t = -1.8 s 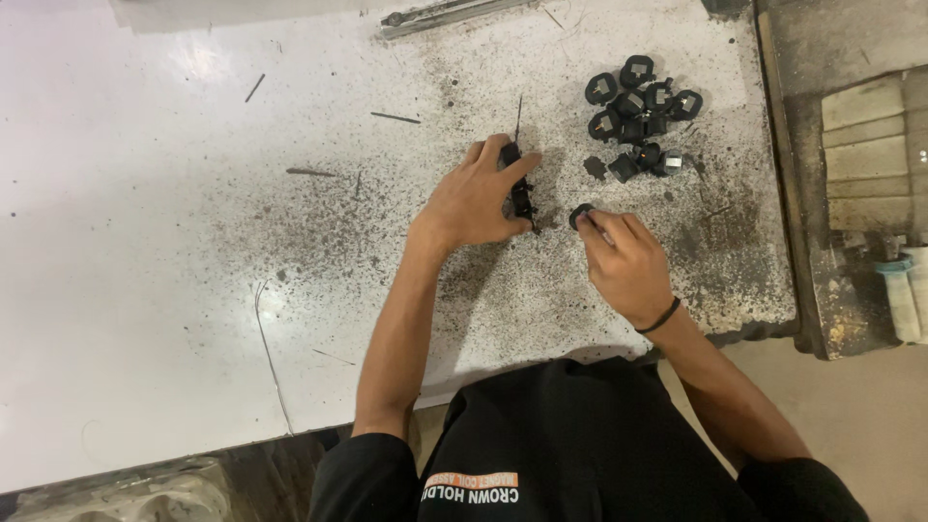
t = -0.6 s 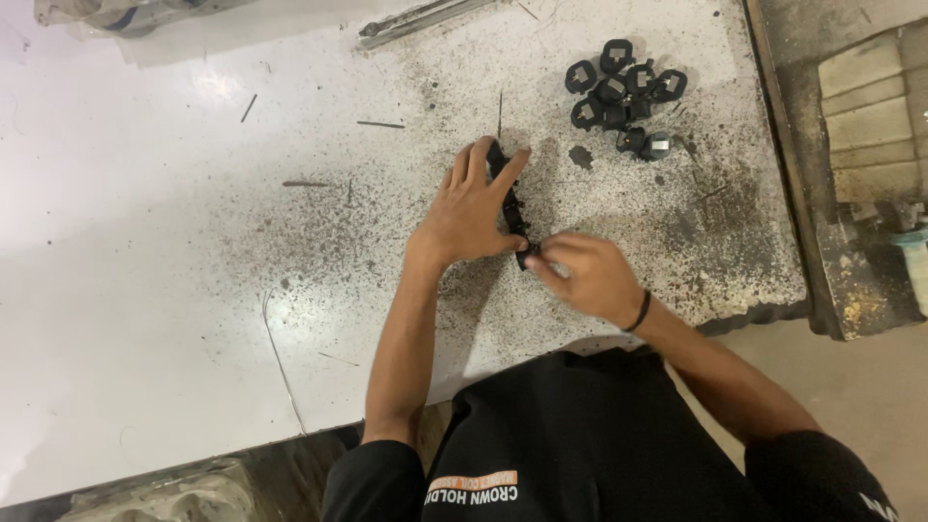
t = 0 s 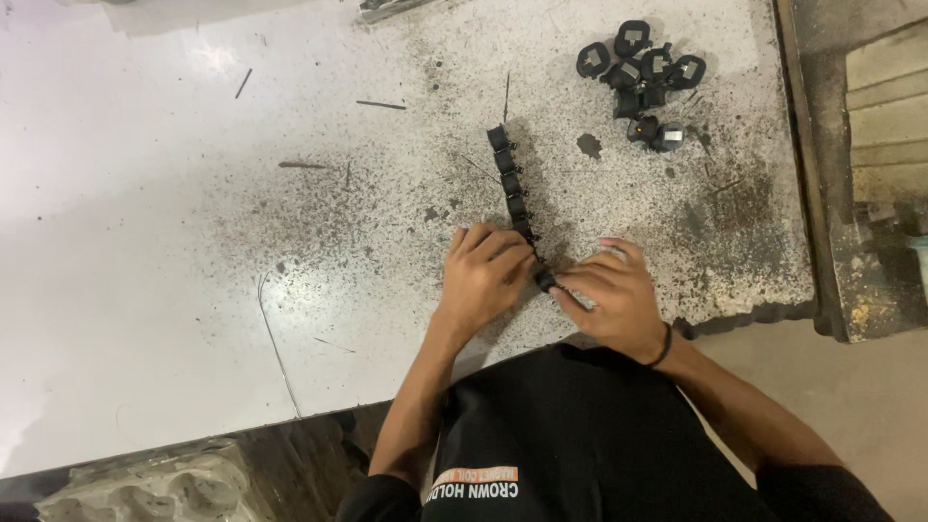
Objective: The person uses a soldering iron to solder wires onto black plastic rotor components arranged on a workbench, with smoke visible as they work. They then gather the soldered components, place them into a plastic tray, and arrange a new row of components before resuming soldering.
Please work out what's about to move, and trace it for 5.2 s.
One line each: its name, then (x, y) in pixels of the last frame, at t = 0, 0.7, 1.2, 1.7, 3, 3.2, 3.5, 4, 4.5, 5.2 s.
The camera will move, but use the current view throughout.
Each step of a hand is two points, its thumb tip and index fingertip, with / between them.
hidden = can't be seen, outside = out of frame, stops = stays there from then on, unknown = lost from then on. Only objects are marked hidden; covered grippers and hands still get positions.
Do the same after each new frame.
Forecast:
black plastic coil: (544, 278) hidden hidden (530, 252) stops
black plastic coil: (642, 129) (599, 204) (542, 294) hidden (535, 270) stops
black plastic coil: (668, 136) (668, 136) (668, 136) (642, 175) (540, 291) stops
black plastic coil: (593, 59) (593, 59) (593, 59) (593, 59) (528, 93) (526, 94) (526, 94) hidden hidden hidden
black plastic coil: (622, 75) (622, 75) (622, 75) (622, 75) hidden hidden (573, 122) (530, 121) (527, 118) hidden
black plastic coil: (626, 103) (626, 103) (626, 103) (626, 103) hidden hidden hidden hidden (578, 143) (533, 136)
black plastic coil: (652, 94) (652, 94) (652, 94) (652, 94) hidden hidden hidden hidden hidden (602, 137)
left hand: (528, 261)/(527, 253) (534, 288)/(534, 274) (530, 285)/(534, 275) (541, 308)/(543, 293) (492, 116)/(496, 87) (491, 115)/(495, 86) (507, 104)/(508, 73) (524, 104)/(536, 79) (527, 134)/(547, 89) (535, 157)/(556, 100)
right hand: (557, 284)/(563, 282) (591, 213)/(603, 188) (548, 310)/(556, 304) (633, 191)/(646, 170) (538, 88)/(549, 78) (599, 39)/(619, 19) (576, 129)/(568, 111) (580, 95)/(594, 91) (564, 162)/(581, 135) (600, 151)/(612, 134)

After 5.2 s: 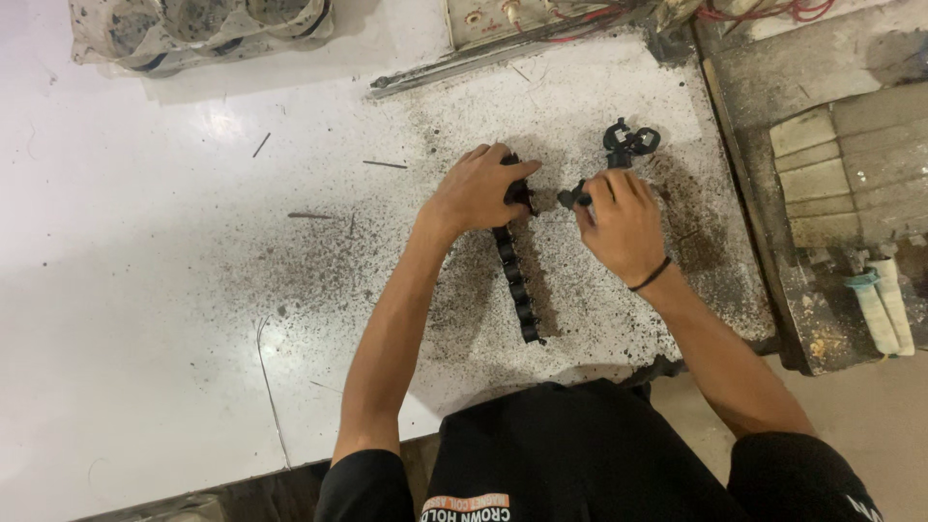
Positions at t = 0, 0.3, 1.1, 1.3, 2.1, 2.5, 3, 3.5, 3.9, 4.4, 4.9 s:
soldering iron with white and teal handle: (867, 297) (867, 297) (867, 297) (867, 297) (867, 297) (867, 297) (864, 290) (861, 283) (894, 296) (796, 377) (660, 285)
thin solder wire: (268, 389) (268, 389) (268, 389) (268, 389) (268, 389) (268, 389) (268, 389) (402, 389) (519, 389) (679, 389) (647, 337)
black plastic coil: (579, 196) (528, 223) hidden hidden hidden hidden (531, 214) stops
black plastic coil: (621, 157) (621, 157) (535, 245) hidden hidden hidden (537, 234) stops
black plastic coil: (618, 136) (618, 136) (618, 136) (618, 147) (542, 256) stops
black plastic coil: (644, 141) (644, 141) (644, 141) (644, 141) (643, 142) (555, 301) (549, 277) stops
left hand: (521, 213)/(537, 166) (520, 213)/(535, 169) (528, 236)/(537, 164) (534, 248)/(545, 158) (537, 265)/(548, 162) (540, 284)/(554, 167) (523, 251)/(487, 165) (248, 333)/(246, 332) (494, 330)/(511, 329) (676, 384)/(687, 383) (669, 332)/(681, 326)
right hand: (577, 209)/(587, 194) (533, 239)/(542, 233) (548, 232)/(561, 236) (611, 162)/(600, 146) (629, 159)/(632, 149) (558, 307)/(562, 300) (593, 298)/(601, 283) (839, 312)/(855, 309) (834, 307)/(858, 313) (740, 396)/(775, 402) (635, 349)/(671, 292)

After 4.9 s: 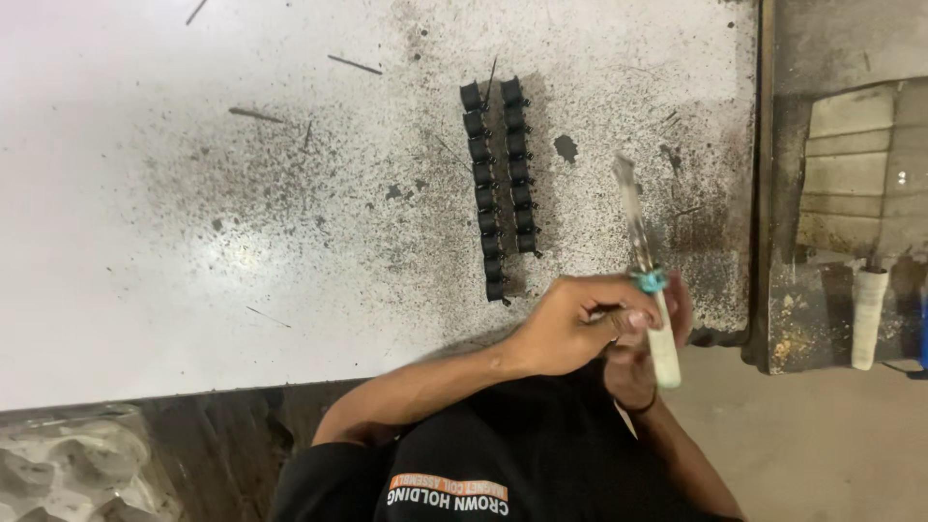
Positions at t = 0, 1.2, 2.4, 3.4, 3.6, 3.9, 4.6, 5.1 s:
soldering iron with white and teal handle: (651, 286) (627, 323) (631, 319) (598, 293) (648, 285) (644, 274) (625, 252) (645, 242)
left hand: (642, 319)/(655, 315) (523, 280)/(530, 258) (512, 272)/(522, 250) (537, 258)/(544, 236) (504, 256)/(517, 226) (511, 225)/(520, 192) (529, 228)/(536, 206) (518, 201)/(522, 178)
right hand: (601, 330)/(653, 276) (633, 338)/(644, 309) (642, 325)/(645, 301) (606, 302)/(616, 283) (662, 294)/(662, 271) (663, 292)/(666, 266) (637, 264)/(643, 244) (668, 256)/(669, 234)

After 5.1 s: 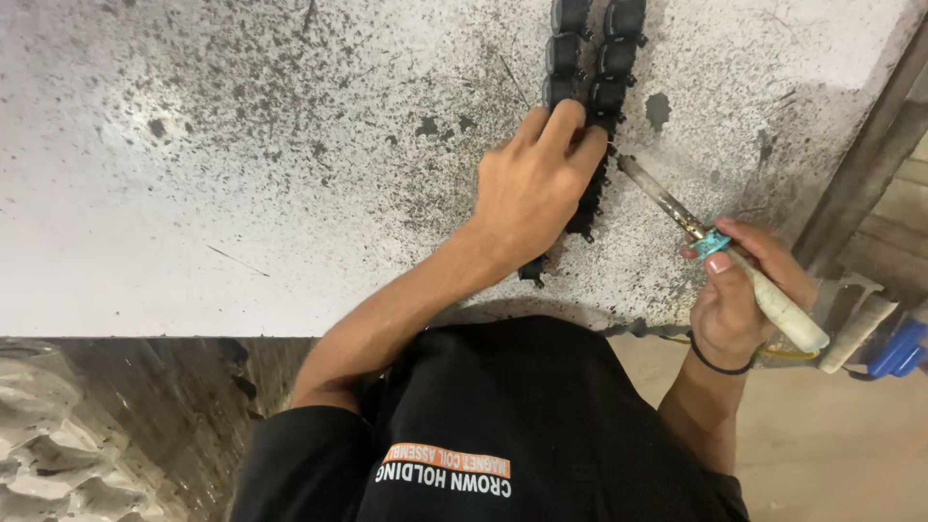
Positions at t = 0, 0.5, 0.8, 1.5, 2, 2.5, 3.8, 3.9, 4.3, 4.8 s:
soldering iron with white and teal handle: (713, 246) (695, 237) (731, 222) (717, 205) (754, 189) (753, 169) (773, 126) (773, 122) (770, 103) (748, 110)
thin solder wire: hidden hidden (665, 126) (692, 70) (714, 23) hidden (441, 284) (443, 285) (430, 282) (405, 274)
left hand: (577, 161)/(593, 134) (587, 169)/(606, 146) (575, 163)/(626, 121) (596, 139)/(605, 125) (607, 81)/(657, 45) (607, 90)/(610, 79) (603, 56)/(616, 34) (614, 54)/(623, 35) (619, 57)/(636, 33) outside
right hand: (726, 261)/(730, 234) (690, 249)/(713, 219) (744, 232)/(747, 203) (705, 210)/(729, 179) (764, 200)/(770, 165) (756, 177)/(769, 146) (788, 132)/(798, 102) (784, 130)/(793, 96) (773, 110)/(779, 74) (760, 118)/(760, 88)

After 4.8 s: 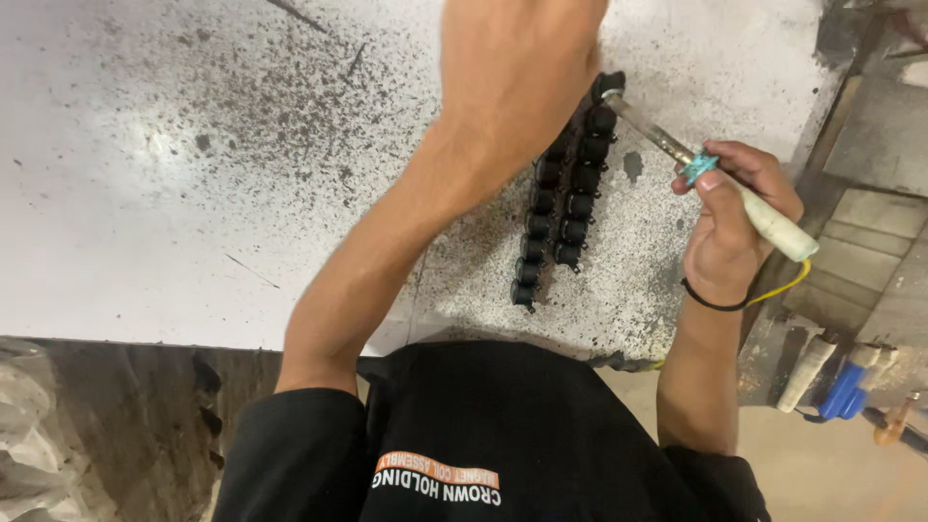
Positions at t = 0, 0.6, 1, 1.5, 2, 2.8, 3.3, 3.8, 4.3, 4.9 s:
soldering iron with white and teal handle: (703, 171) (686, 162) (684, 152) (678, 205) (672, 193) (677, 234) (671, 201) (672, 198) (675, 239) (667, 223)
thin solder wire: (418, 287) (488, 215) (529, 173) (574, 126) (569, 137) (561, 155) (563, 156) (564, 157) (566, 158) hidden
left hand: (579, 17)/(583, 10) (559, 116)/(568, 99) (570, 108)/(577, 90) (538, 146)/(557, 122) (557, 152)/(568, 132) (527, 175)/(549, 148) (554, 149)/(562, 129) (551, 148)/(564, 129) (536, 177)/(550, 156) (557, 180)/(567, 163)
right hand: (713, 178)/(712, 156) (693, 167)/(693, 148) (690, 164)/(696, 139) (686, 212)/(691, 187) (671, 198)/(680, 178) (687, 240)/(693, 215) (672, 211)/(683, 184) (675, 209)/(682, 186) (685, 247)/(694, 222) (665, 228)/(673, 208)

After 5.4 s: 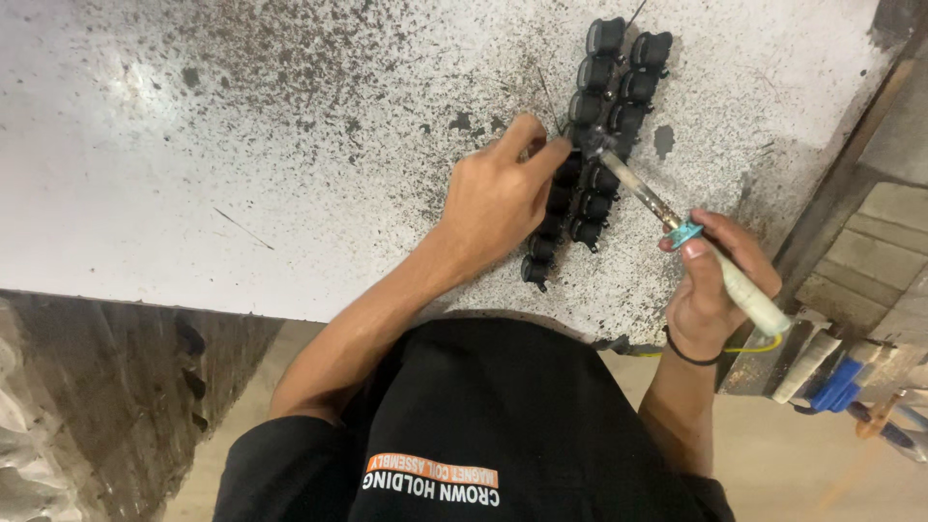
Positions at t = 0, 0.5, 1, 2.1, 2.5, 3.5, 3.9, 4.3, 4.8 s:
soldering iron with white and teal handle: (687, 236) (679, 244) (670, 239) (665, 277) (657, 275) (652, 301) (646, 300) (669, 305) (641, 329)
left hand: (545, 168)/(560, 149) (563, 181)/(569, 164) (571, 176)/(574, 165) (554, 201)/(560, 187) (561, 213)/(568, 191) (544, 231)/(554, 218) (554, 238)/(561, 219) (541, 216)/(544, 203) (536, 252)/(548, 238)
right hand: (705, 241)/(714, 215) (687, 252)/(695, 228) (668, 244)/(683, 226) (674, 289)/(690, 264) (657, 279)/(670, 262) (660, 313)/(665, 283) (644, 302)/(656, 282) (673, 313)/(678, 287) (648, 339)/(655, 310)

